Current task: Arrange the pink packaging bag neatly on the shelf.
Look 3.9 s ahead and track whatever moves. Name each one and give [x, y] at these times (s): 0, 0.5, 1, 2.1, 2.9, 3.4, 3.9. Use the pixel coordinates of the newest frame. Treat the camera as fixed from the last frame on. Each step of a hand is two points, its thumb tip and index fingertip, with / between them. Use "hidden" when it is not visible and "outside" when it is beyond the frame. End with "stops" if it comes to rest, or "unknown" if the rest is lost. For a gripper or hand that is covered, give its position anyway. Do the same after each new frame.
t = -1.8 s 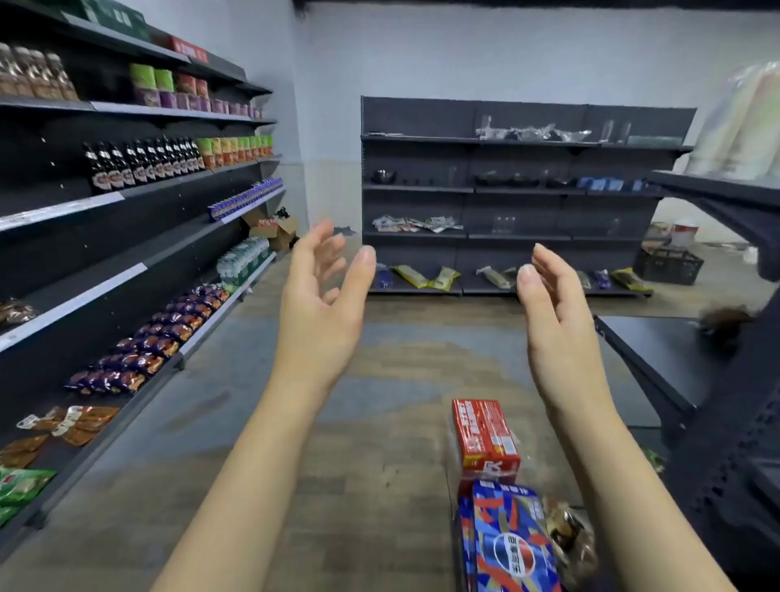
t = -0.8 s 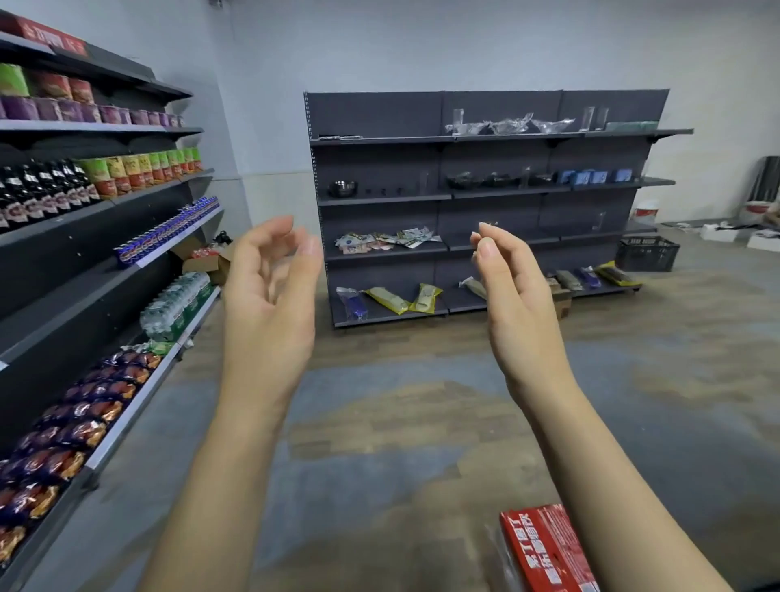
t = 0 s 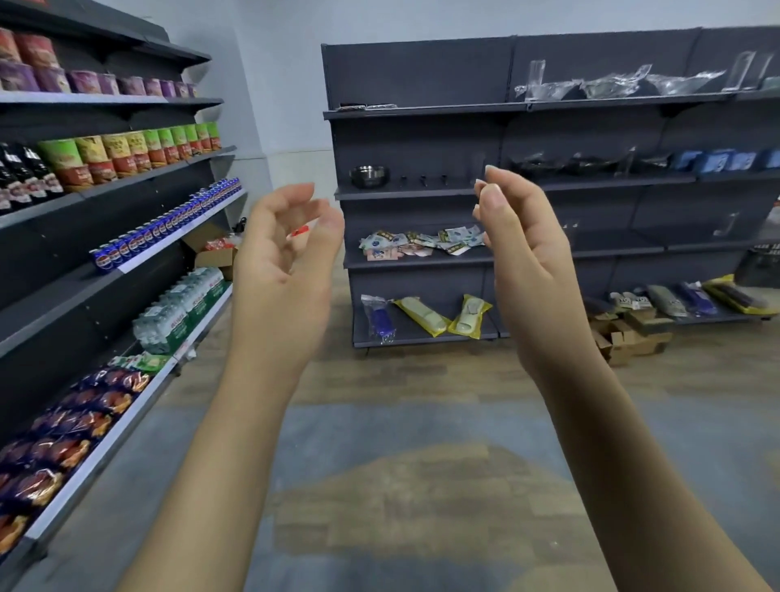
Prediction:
left hand: [334, 204]/[323, 184] [336, 136]/[332, 127] [353, 125]/[351, 118] [386, 125]/[383, 122] [368, 122]/[366, 118] [370, 139]/[368, 135] [375, 186]/[375, 184]
right hand: [485, 193]/[479, 164] [403, 134]/[403, 123] [398, 126]/[399, 119] [411, 123]/[410, 121] [382, 120]/[382, 118] [383, 136]/[382, 134] [390, 184]/[388, 184]

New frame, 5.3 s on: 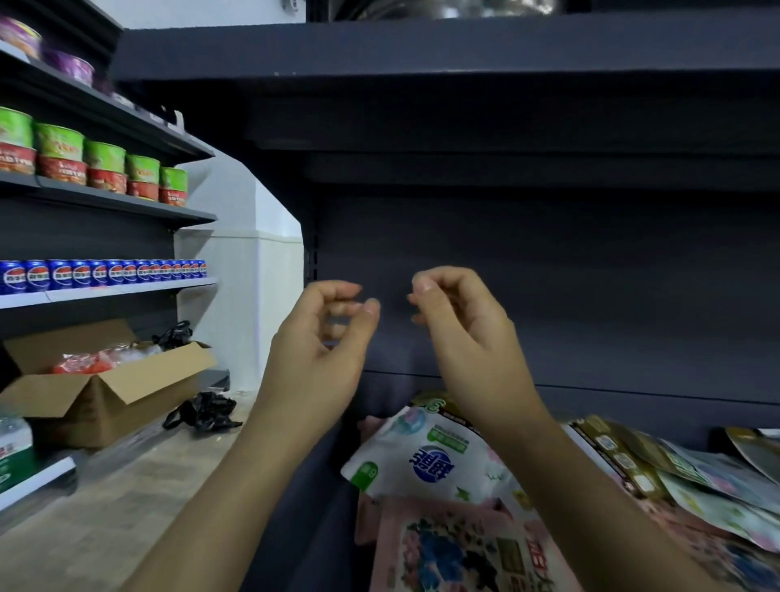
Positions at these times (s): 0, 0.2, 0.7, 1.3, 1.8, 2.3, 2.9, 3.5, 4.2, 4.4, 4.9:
pink detergent pouch: [370, 428] [370, 428] [366, 409] [362, 390] [337, 363] [359, 340] [327, 367] [331, 376] [333, 378] [326, 374] [337, 378]
pink detergent pouch: [367, 519] [367, 519] [367, 519] [367, 519] [367, 519] [367, 519] [367, 519] [367, 519] [367, 519] [367, 519] [390, 470]
white and gold detergent pouch: [429, 459] [429, 459] [429, 459] [419, 454] [414, 435] [414, 435] [414, 435] [414, 435] [414, 435] [414, 435] [505, 474]
left hand: [372, 297]/[370, 287] [372, 312]/[367, 304] unknown
right hand: [421, 278]/[405, 284] [395, 285]/[385, 295] [368, 363]/[366, 362] [387, 380]/[388, 361] [351, 428]/[403, 363] [353, 387]/[352, 376] [327, 418]/[322, 421] [369, 418]/[375, 430] [386, 425]/[384, 433] [390, 418]/[396, 417] [425, 416]/[417, 406]

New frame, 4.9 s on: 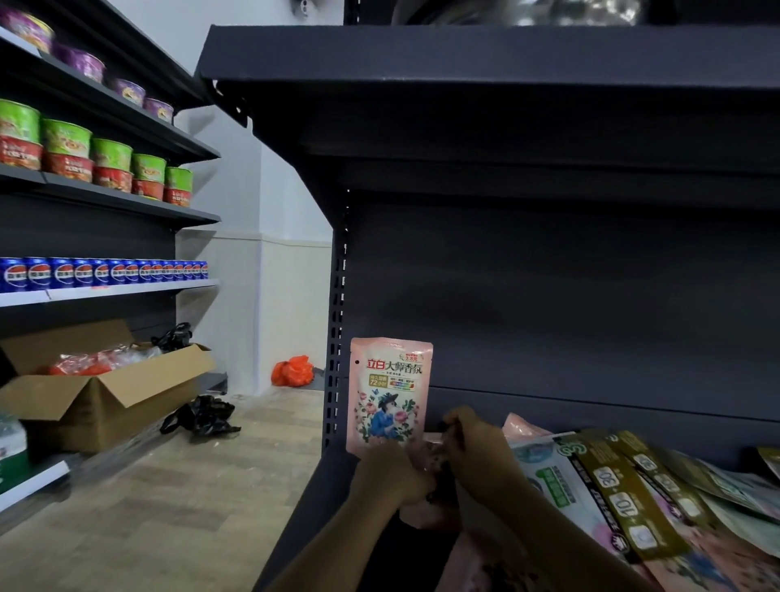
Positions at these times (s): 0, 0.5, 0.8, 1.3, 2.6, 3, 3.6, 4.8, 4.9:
pink detergent pouch: [428, 486] [483, 443] [478, 380] [438, 390] [391, 412] [389, 412] [390, 350] stops
pink detergent pouch: [481, 568] [481, 568] [481, 568] [481, 568] [481, 568] [481, 568] [481, 568] [476, 418] [485, 417]
white and gold detergent pouch: [561, 494] [596, 503] [596, 503] [582, 489] stops
left hand: [429, 471]/[411, 457] [465, 438]/[460, 436] [459, 385]/[443, 383] [435, 410]/[422, 377] [389, 436]/[344, 382] [382, 438]/[338, 386] [466, 499]/[423, 525] [454, 416]/[435, 417] [450, 420]/[433, 419]
right hand: [454, 429]/[444, 418] [507, 440]/[498, 426] [515, 418]/[514, 410] [425, 428]/[424, 396] [394, 445]/[414, 427] [394, 445]/[412, 431] [462, 450]/[456, 426] [528, 462]/[536, 428] [472, 498]/[466, 450]

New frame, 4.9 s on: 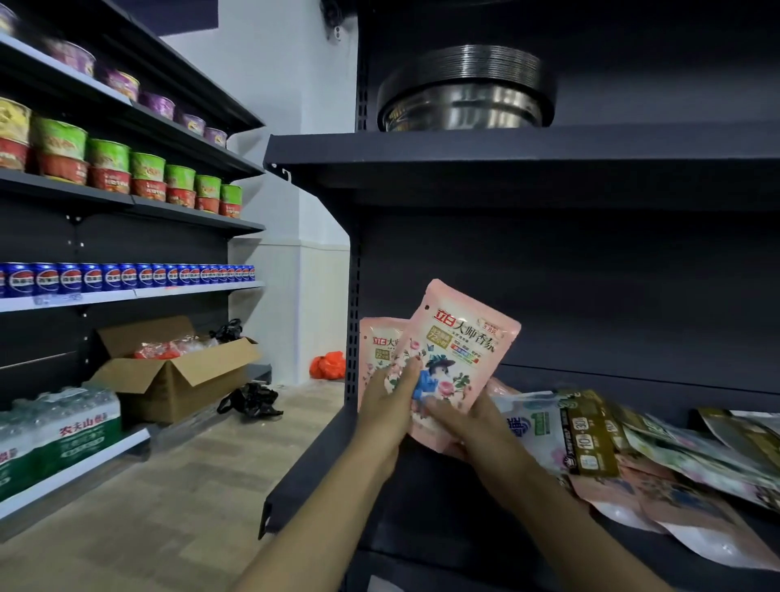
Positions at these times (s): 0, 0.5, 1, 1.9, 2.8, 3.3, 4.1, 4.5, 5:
pink detergent pouch: [452, 365] [403, 367] [397, 380] [393, 381] [389, 330] stops
pink detergent pouch: [450, 420] [450, 420] [450, 420] [450, 420] [450, 420] [472, 406] [487, 343] [467, 342] [383, 380]
left hand: [418, 358]/[412, 363] [376, 410]/[372, 384] [363, 403]/[368, 383] [366, 401]/[368, 390] [439, 375]/[439, 363] [469, 419]/[455, 406] [450, 343]/[443, 325] [444, 365]/[445, 360] [381, 427]/[379, 389]
right hand: [424, 399]/[428, 378] [401, 400]/[418, 387] [389, 420]/[408, 402] [397, 415]/[411, 400] [463, 401]/[470, 384] [497, 409]/[493, 389] [467, 384]/[495, 360] [453, 379]/[456, 363] [382, 422]/[391, 402]

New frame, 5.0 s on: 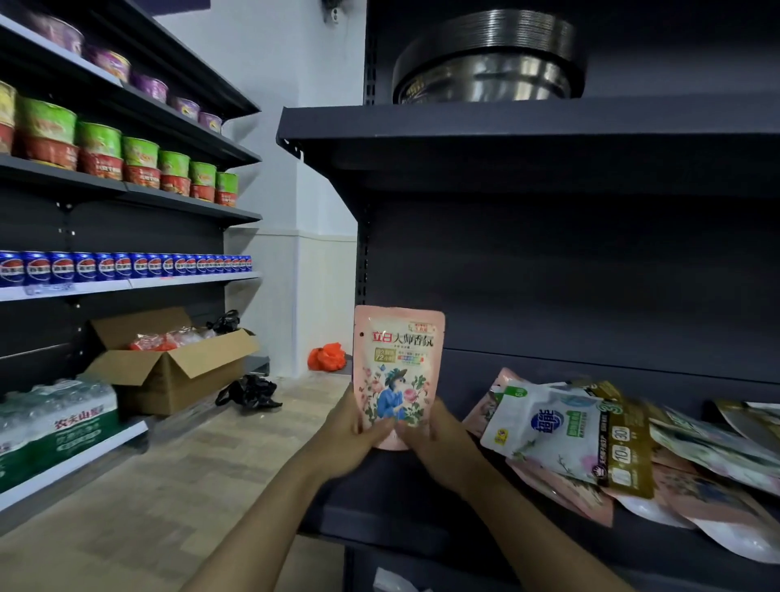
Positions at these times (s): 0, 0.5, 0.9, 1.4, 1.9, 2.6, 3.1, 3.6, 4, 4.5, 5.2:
pink detergent pouch: [397, 373] [399, 388] [393, 385] [397, 384] [399, 335] stops
pink detergent pouch: [489, 404] [489, 404] [489, 404] [489, 404] [489, 404] [506, 382] [527, 337] [537, 344] [470, 382] [392, 402] [385, 407]
white and gold detergent pouch: [563, 431] [563, 431] [563, 431] [563, 431] [563, 431] [575, 430] [580, 420] [576, 446] stops
left hand: [396, 422]/[393, 383] [388, 431]/[376, 385] [382, 427]/[370, 393] [377, 384]/[343, 349] [497, 363]/[492, 336] [490, 401]/[480, 404] [502, 361]/[499, 355] [495, 340]/[495, 330] [462, 443]/[422, 348] [387, 466]/[330, 358] [382, 465]/[330, 368]
right hand: [397, 417]/[405, 396] [398, 428]/[412, 411] [395, 431]/[411, 414] [414, 416]/[435, 391] [522, 386]/[533, 372] [519, 385]/[513, 370] [520, 371]/[538, 368] [510, 383]/[500, 374] [452, 432]/[457, 393] [395, 468]/[400, 420] [397, 466]/[399, 429]

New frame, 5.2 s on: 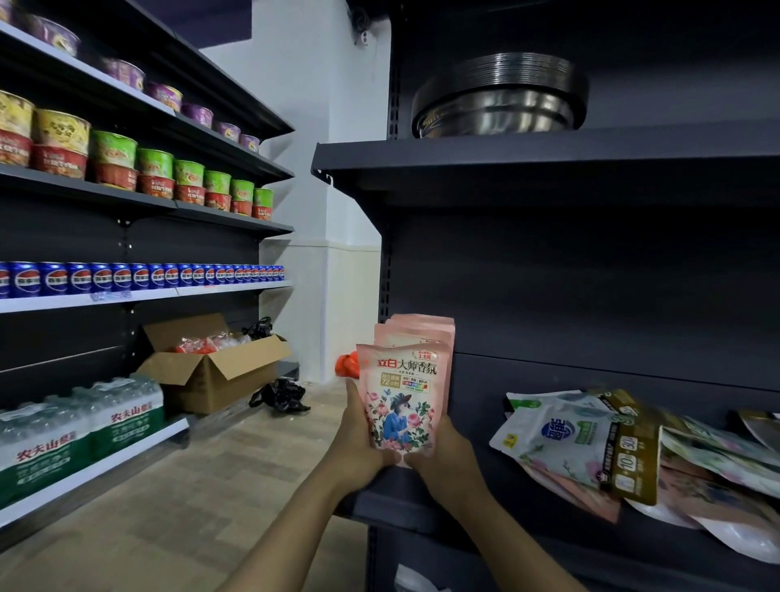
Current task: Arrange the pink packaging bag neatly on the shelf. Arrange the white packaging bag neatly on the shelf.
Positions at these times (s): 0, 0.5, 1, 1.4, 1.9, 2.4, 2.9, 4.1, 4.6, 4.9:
pink detergent pouch: [575, 492] [575, 492] [575, 492] [575, 492] [575, 492] [575, 492] [563, 456] [538, 322] [509, 358] [511, 361]
white and gold detergent pouch: [575, 442] [575, 442] [575, 442] [575, 442] [582, 437] [583, 421] [597, 387] [542, 449] stops
left hand: [399, 456]/[353, 367] [409, 462]/[374, 386] [437, 364]/[378, 305] [549, 379]/[528, 342] [552, 473]/[511, 443] [579, 473]/[530, 417] [551, 426]/[551, 402] [529, 343]/[507, 340] [508, 371]/[493, 371] [504, 376]/[488, 378]
right hand: [413, 458]/[416, 425] [399, 456]/[419, 426] [457, 431]/[487, 375] [581, 434]/[595, 379] [612, 481]/[599, 480] [594, 479]/[580, 466] [595, 467]/[587, 452] [528, 357]/[547, 344] [524, 389]/[533, 369] [536, 400]/[539, 377]

